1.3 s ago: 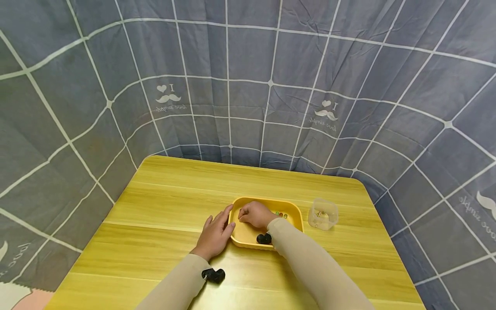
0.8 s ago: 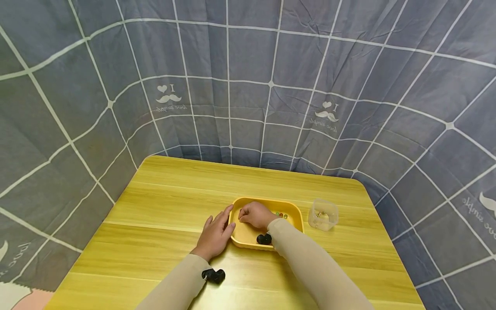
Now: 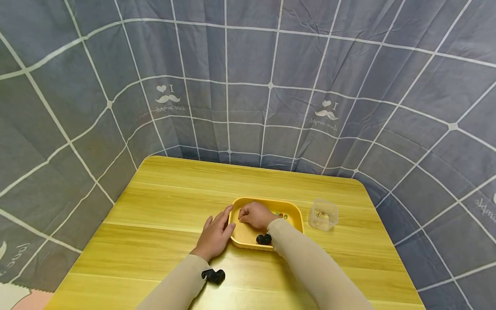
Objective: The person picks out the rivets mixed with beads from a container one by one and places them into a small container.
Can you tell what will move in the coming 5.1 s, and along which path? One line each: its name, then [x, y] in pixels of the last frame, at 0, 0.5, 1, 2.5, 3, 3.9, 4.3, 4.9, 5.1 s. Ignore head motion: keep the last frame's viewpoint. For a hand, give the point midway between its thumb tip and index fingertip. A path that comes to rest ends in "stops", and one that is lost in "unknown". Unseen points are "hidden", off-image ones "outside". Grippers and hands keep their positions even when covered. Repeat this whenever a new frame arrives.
small gold rivet: hidden hidden hidden [250, 214] [263, 207] [301, 199] [320, 198] [330, 203] [329, 203]
right hand: [237, 221] [237, 222] [239, 225] [248, 217] [260, 209] [299, 201] [317, 199] [327, 204] [327, 205]

